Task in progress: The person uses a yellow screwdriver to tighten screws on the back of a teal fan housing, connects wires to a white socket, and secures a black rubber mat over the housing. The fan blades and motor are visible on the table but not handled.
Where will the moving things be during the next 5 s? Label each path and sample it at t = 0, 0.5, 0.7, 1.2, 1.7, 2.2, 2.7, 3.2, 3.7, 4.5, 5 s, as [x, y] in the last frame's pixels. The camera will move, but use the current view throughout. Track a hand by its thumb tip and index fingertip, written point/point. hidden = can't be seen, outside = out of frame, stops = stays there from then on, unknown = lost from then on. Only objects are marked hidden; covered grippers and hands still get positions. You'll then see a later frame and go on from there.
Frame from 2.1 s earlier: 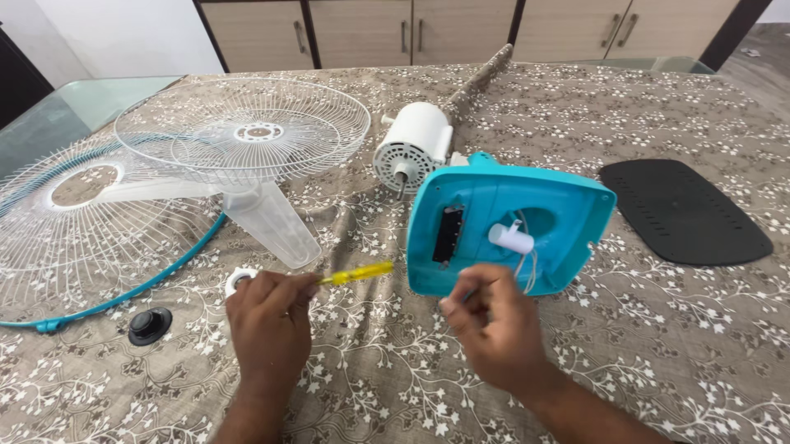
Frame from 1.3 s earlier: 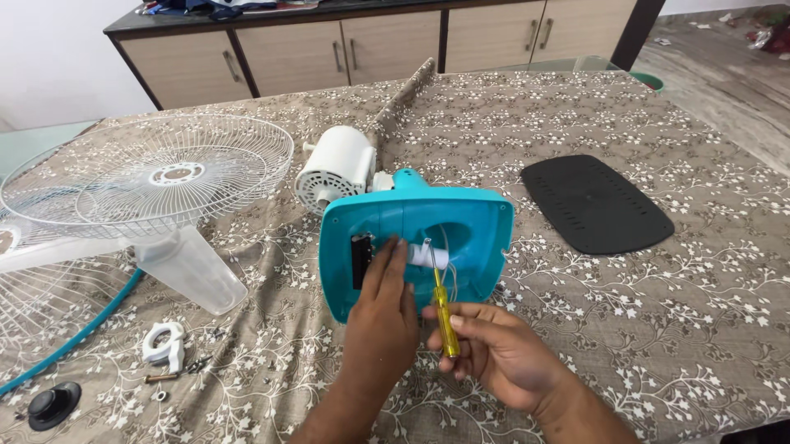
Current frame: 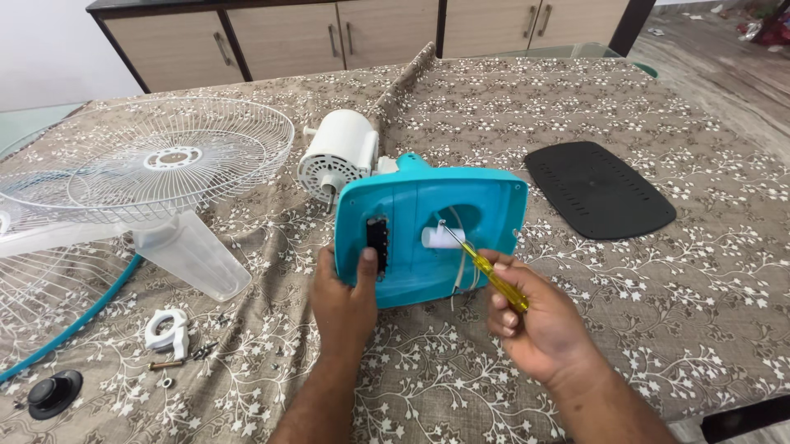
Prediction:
yellow screwdriver: [485, 268] [492, 260] [485, 257] [485, 258] [485, 256] [486, 258] [485, 261] [484, 255] [492, 266] [490, 234] [510, 251]
left hand: [375, 248]/[356, 253] [391, 256]/[367, 252] [390, 257]/[365, 256] [390, 259]/[368, 258] [391, 260]/[367, 257] [392, 262]/[369, 256] [398, 263]/[370, 257] [402, 268]/[371, 259] [404, 270]/[373, 261] [375, 262]/[360, 248] [358, 266]/[351, 245]
right hand: [499, 271]/[481, 262] [486, 269]/[493, 251] [478, 264]/[494, 252] [476, 261]/[494, 259] [468, 259]/[494, 245] [478, 272]/[495, 261] [477, 259]/[495, 247] [478, 256]/[489, 253] [498, 246]/[471, 259] [469, 243]/[482, 239] [479, 262]/[504, 270]

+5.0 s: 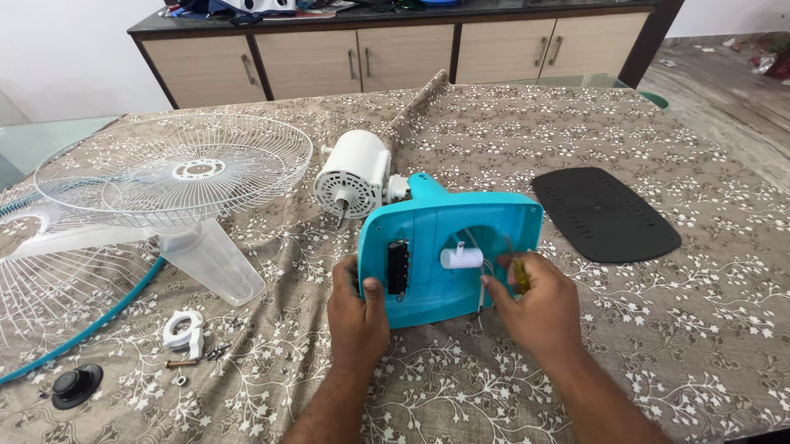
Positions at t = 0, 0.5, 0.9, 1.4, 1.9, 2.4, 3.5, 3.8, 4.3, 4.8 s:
yellow screwdriver: [518, 270] [393, 368] [312, 389] [113, 365] [128, 369] [131, 367] [135, 373] stops
left hand: [373, 279]/[365, 259] [294, 285]/[320, 290] [288, 414]/[292, 395] [101, 378]/[91, 374] [119, 384]/[100, 379] [128, 384]/[107, 392] [373, 300]/[352, 285] [388, 276]/[372, 251] [392, 286]/[378, 269] [391, 287]/[384, 270]
right hand: [488, 280]/[512, 288] [381, 388]/[397, 362] [307, 400]/[300, 356] [271, 381]/[265, 336] [275, 367]/[267, 356] [272, 366]/[270, 357] [427, 275]/[436, 268] [422, 279]/[430, 271] [409, 281]/[411, 262] [410, 280]/[413, 267]

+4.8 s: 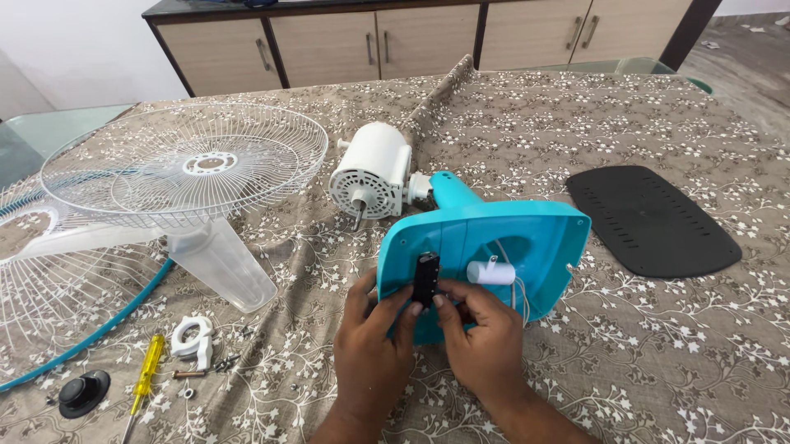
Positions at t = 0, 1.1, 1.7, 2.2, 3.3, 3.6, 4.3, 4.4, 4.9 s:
yellow screwdriver: [144, 381] [144, 381] [144, 381] [144, 381] [144, 381] [144, 381] [140, 377] [124, 379] [450, 420]
left hand: [417, 308]/[409, 287] [426, 313]/[409, 301] [424, 313]/[409, 301] [422, 311]/[409, 302] [399, 314]/[377, 298] [279, 341]/[265, 336] [134, 403]/[119, 397] [120, 400]/[109, 393] [394, 402]/[422, 393]
right hand: [438, 298]/[441, 283] [432, 330]/[439, 327] [428, 323]/[431, 323] [425, 321]/[435, 319] [418, 335]/[453, 316] [361, 409]/[375, 380] outside/[335, 432] outside/[334, 426] [449, 382]/[430, 397]

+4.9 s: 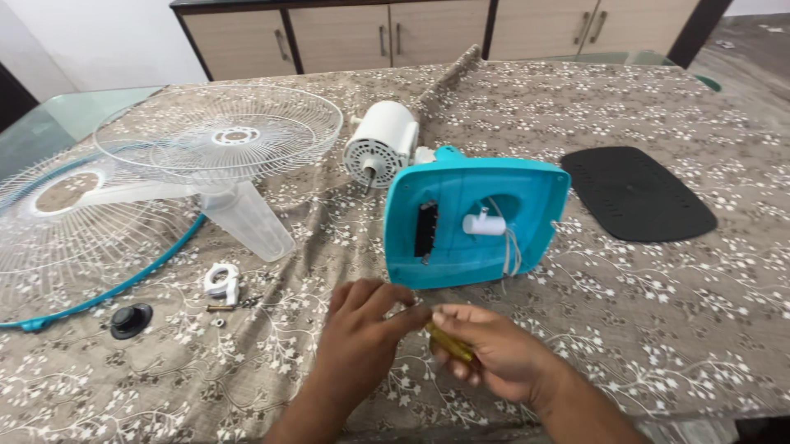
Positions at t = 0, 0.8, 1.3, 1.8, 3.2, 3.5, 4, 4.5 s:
yellow screwdriver: [447, 340] [451, 322] [451, 317] [445, 314] stops
left hand: [401, 315]/[424, 307] [423, 268]/[434, 273] [421, 267]/[434, 276] [384, 258]/[371, 236] [424, 265]/[399, 243] stops
right hand: [447, 307]/[431, 323] [449, 319]/[446, 313] [453, 308]/[444, 310] [452, 307]/[443, 315] [452, 299]/[440, 311] [452, 301]/[438, 317] [457, 299]/[442, 313] [454, 300]/[435, 316]

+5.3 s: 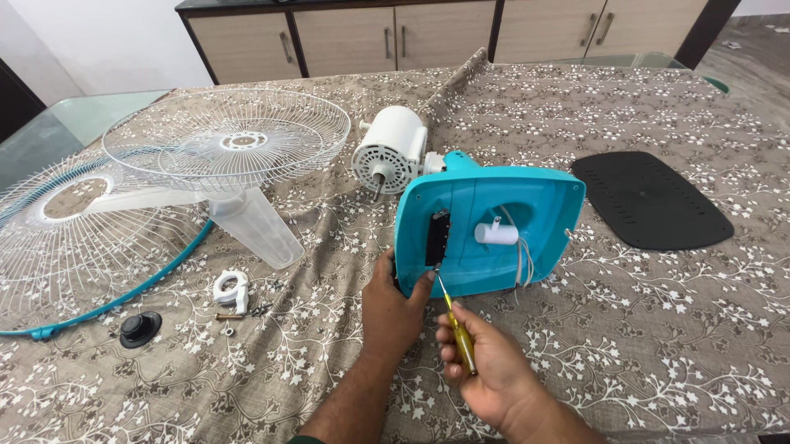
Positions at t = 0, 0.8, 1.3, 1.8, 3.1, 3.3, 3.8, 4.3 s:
yellow screwdriver: [456, 322] [456, 321] [454, 319] [450, 320] [436, 321] [403, 318] [326, 301] [329, 316]
left hand: [431, 274]/[406, 250] [432, 274]/[406, 252] [431, 274]/[407, 251] [431, 273]/[405, 250] [405, 269]/[368, 237] [374, 275]/[361, 259] [307, 327]/[304, 307] [310, 320]/[307, 322]
right hand: [460, 309]/[447, 324] [457, 309]/[450, 321] [460, 306]/[442, 322] [458, 305]/[437, 320] [446, 300]/[429, 336] [385, 328]/[388, 341] [316, 308]/[322, 302] [317, 325]/[319, 310]

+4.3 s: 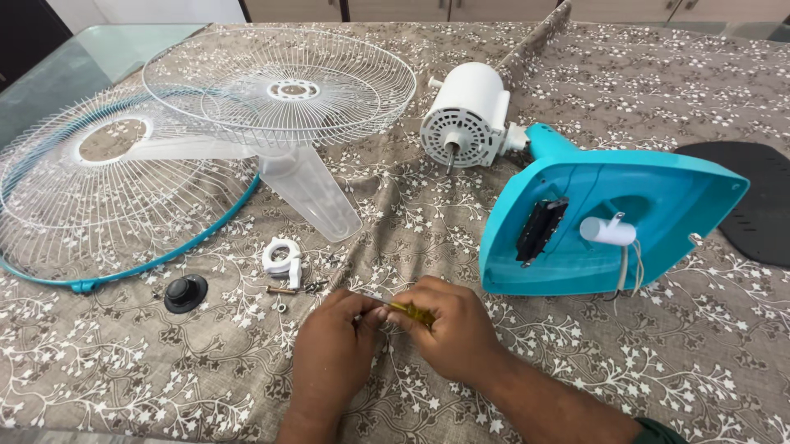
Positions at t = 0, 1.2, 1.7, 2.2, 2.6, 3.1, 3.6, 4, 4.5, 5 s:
yellow screwdriver: [405, 310] [598, 221] [595, 214] [594, 210] [597, 211] [597, 209] [590, 216] [597, 203] [611, 220] [571, 263]
small metal screw: hidden [564, 217] [560, 206] [557, 206] [561, 205] [562, 204] [563, 204] [553, 202] stops
left hand: [383, 312]/[377, 313] [539, 248]/[482, 196] [536, 255]/[506, 212] [535, 254]/[506, 214] [536, 254]/[505, 214] [536, 254]/[505, 215] [535, 254]/[505, 215] [534, 254]/[506, 214] [536, 257]/[503, 216] [534, 261]/[500, 223]
right hand: [392, 319]/[394, 302] [574, 223]/[573, 221] [566, 216]/[567, 213] [565, 214]/[563, 215] [567, 212]/[565, 212] [567, 211]/[562, 207] [569, 207]/[573, 198] [563, 209]/[556, 204] [571, 222]/[572, 209] [566, 286]/[567, 247]

